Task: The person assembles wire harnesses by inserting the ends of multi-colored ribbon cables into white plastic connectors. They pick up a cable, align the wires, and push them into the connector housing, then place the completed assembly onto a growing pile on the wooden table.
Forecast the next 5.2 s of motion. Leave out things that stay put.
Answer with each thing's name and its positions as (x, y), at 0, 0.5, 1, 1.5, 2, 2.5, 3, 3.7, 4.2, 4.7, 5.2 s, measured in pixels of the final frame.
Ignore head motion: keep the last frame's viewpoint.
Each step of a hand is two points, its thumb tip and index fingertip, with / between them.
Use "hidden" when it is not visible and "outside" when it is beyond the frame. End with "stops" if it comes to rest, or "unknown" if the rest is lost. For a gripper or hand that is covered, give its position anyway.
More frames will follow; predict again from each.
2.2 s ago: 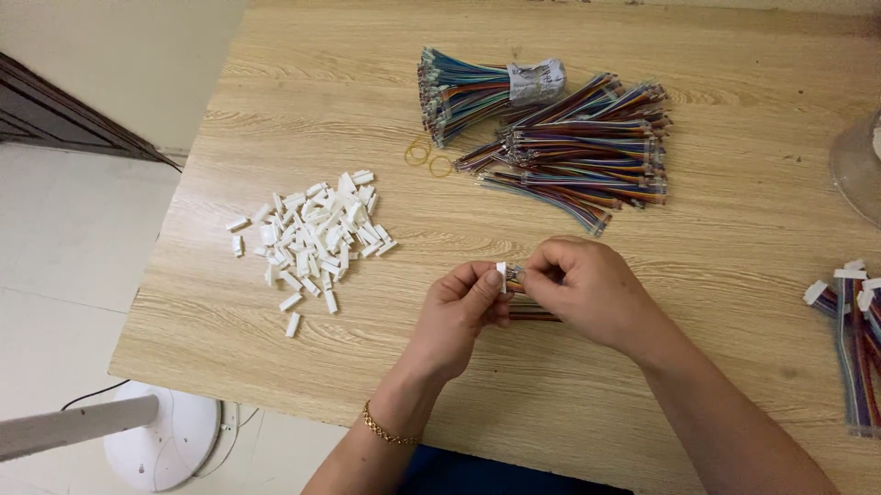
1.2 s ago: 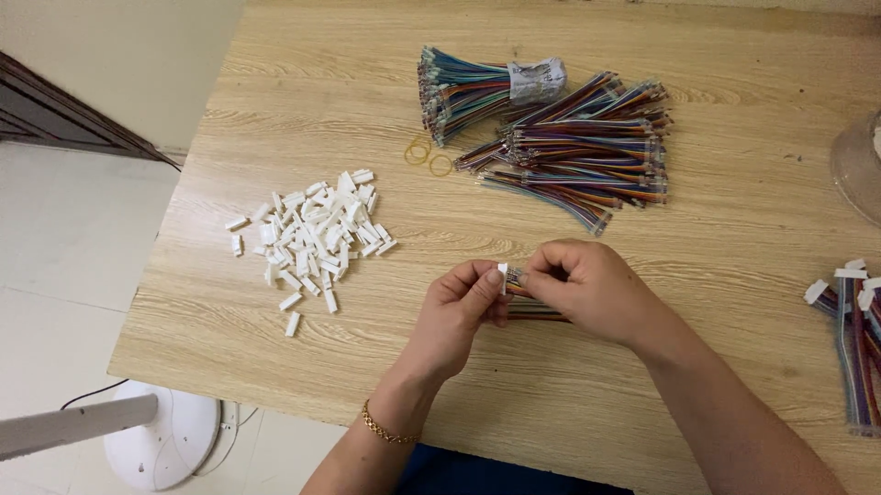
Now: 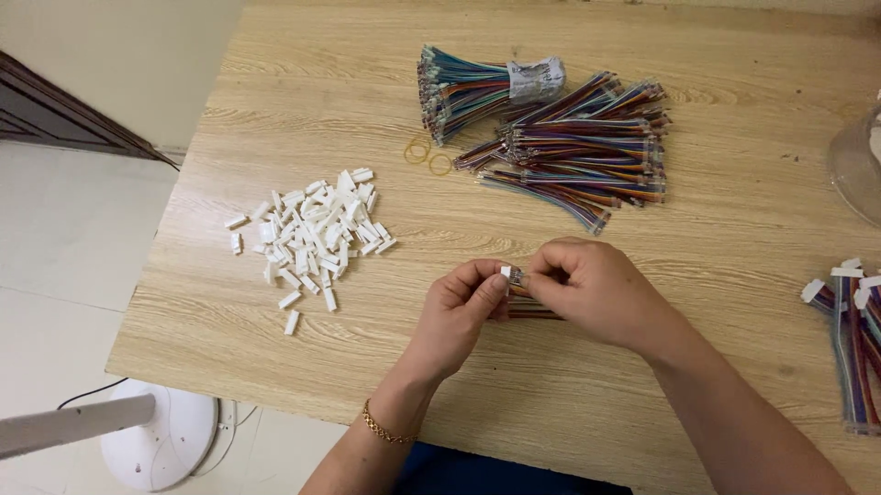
multi-colored ribbon cable: (524, 282) (526, 281) (527, 282) (528, 283) (527, 284) (527, 284) (525, 284) (523, 281) (527, 282) (529, 281) (535, 266)
white plastic connector: (505, 274) (508, 274) (505, 274) (509, 273) (512, 277) (512, 276) (507, 275) (504, 275) (503, 274) (503, 275) (466, 260)
left hand: (503, 278)/(516, 276) (507, 281)/(518, 279) (504, 277)/(514, 280) (506, 279)/(515, 278) (509, 285)/(516, 280) (508, 284)/(515, 282) (503, 278)/(513, 279) (499, 277)/(509, 282) (500, 278)/(506, 283) (498, 280)/(504, 285) (466, 259)/(472, 255)
right hand: (527, 282)/(531, 287) (527, 287)/(536, 285) (522, 282)/(530, 286) (527, 283)/(532, 280) (527, 280)/(528, 284) (529, 278)/(535, 283) (524, 282)/(521, 285) (518, 283)/(516, 289) (513, 284)/(522, 287) (515, 282)/(517, 282) (615, 180)/(622, 176)

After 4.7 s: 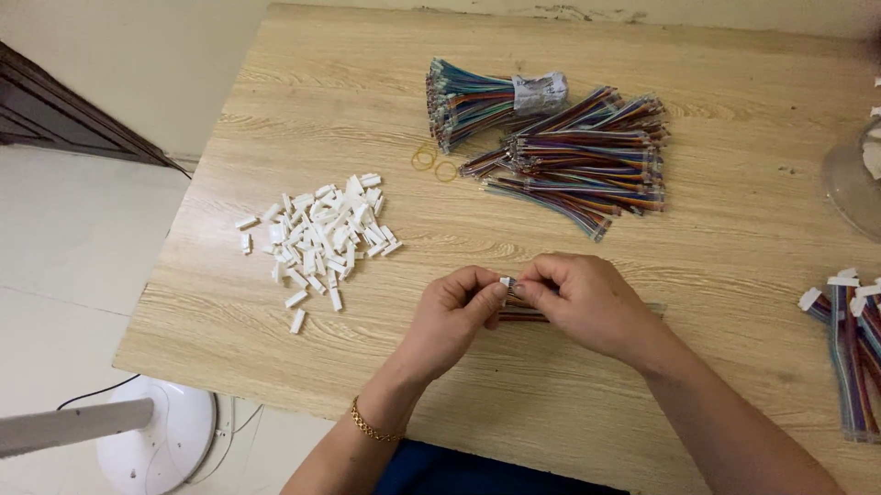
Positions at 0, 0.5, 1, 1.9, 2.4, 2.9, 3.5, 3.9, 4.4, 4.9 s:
multi-colored ribbon cable: (530, 290) (536, 275) (544, 287) (544, 301) stops
white plastic connector: (505, 283) (469, 268) hidden hidden hidden hidden hidden hidden hidden hidden
multi-colored ribbon cable: hidden hidden hidden hidden hidden (589, 155) (588, 132) (681, 38) (505, 219) (513, 225)
curved multi-colored ribbon cable: (551, 203) (551, 203) (551, 203) (536, 204) (552, 220) (570, 229) (557, 210) (534, 204) stops
left hand: (499, 288)/(505, 293) (469, 266)/(474, 264) (476, 283)/(466, 270) (545, 273)/(543, 260) (567, 264)/(566, 243) (556, 233)/(563, 223) (550, 216)/(554, 210) (551, 232)/(549, 213) (539, 226)/(550, 230) (535, 232)/(547, 244)
right hand: (516, 290)/(518, 291) (616, 194)/(622, 189) (621, 201)/(653, 175) (598, 196)/(594, 200) (626, 215)/(624, 209) (634, 151)/(647, 131) (657, 125)/(663, 116) (810, 68)/(789, 86) (586, 227)/(579, 218) (579, 240)/(574, 238)

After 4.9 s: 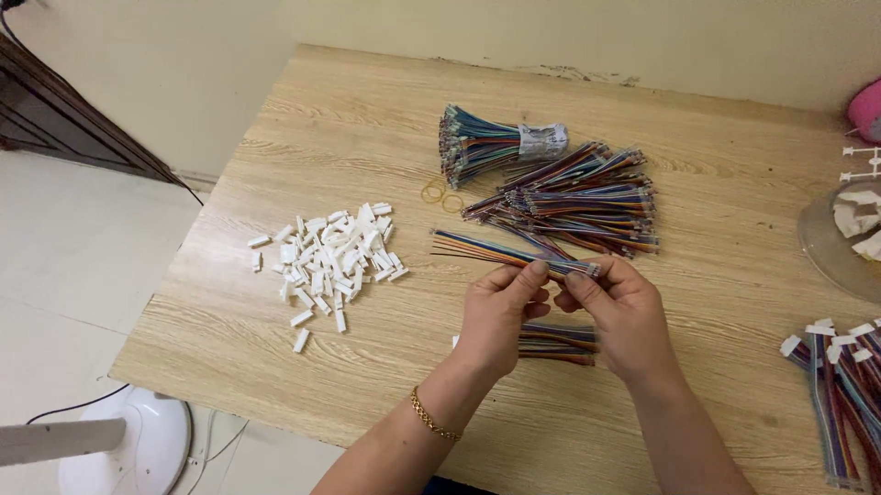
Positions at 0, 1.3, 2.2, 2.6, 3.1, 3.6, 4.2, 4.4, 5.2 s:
multi-colored ribbon cable: (515, 257) (540, 281) (542, 292) (540, 294) (538, 295) (530, 291) (522, 291) (521, 292) (523, 306)
left hand: (536, 265)/(545, 277) (524, 268)/(528, 286) (531, 279)/(539, 289) (523, 280)/(538, 284) (522, 281)/(520, 292) (512, 275)/(514, 278) (405, 274)/(412, 268) (414, 269)/(410, 269) (492, 294)/(493, 277)
right hand: (575, 276)/(570, 273) (552, 288)/(549, 274) (547, 299)/(541, 300) (549, 302)/(545, 307) (546, 304)/(546, 310) (538, 297)/(533, 302) (525, 294)/(525, 306) (526, 297)/(525, 309) (529, 311)/(527, 319)

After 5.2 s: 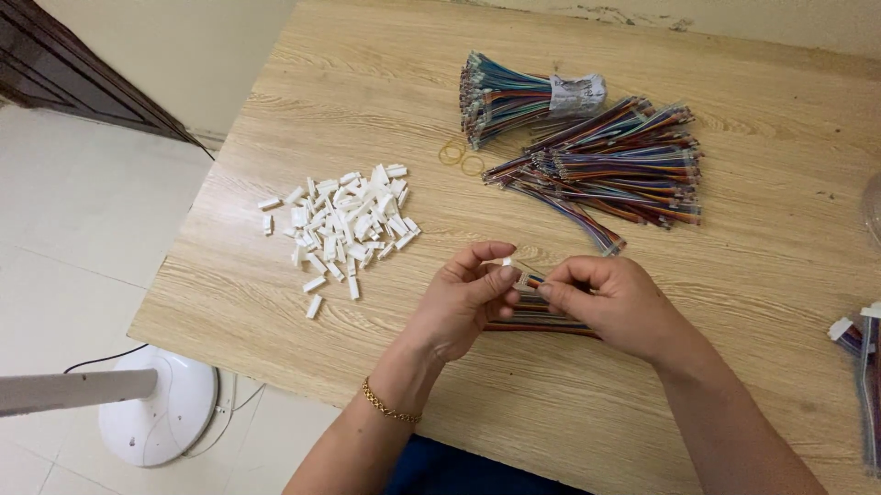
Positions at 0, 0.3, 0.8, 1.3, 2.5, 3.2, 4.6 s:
white plastic connector: (508, 264) (512, 272) (516, 275) (518, 277) (521, 280) (530, 283) (483, 261)
left hand: (506, 271)/(509, 252) (501, 267)/(513, 249) (506, 271)/(521, 253) (512, 273)/(525, 259) (514, 282)/(526, 265) (527, 289)/(535, 268) (481, 263)/(489, 248)
right hand: (546, 289)/(544, 297) (549, 291)/(547, 299) (542, 298)/(547, 311) (546, 295)/(558, 310) (546, 302)/(557, 309) (554, 302)/(571, 314) (588, 296)/(579, 299)

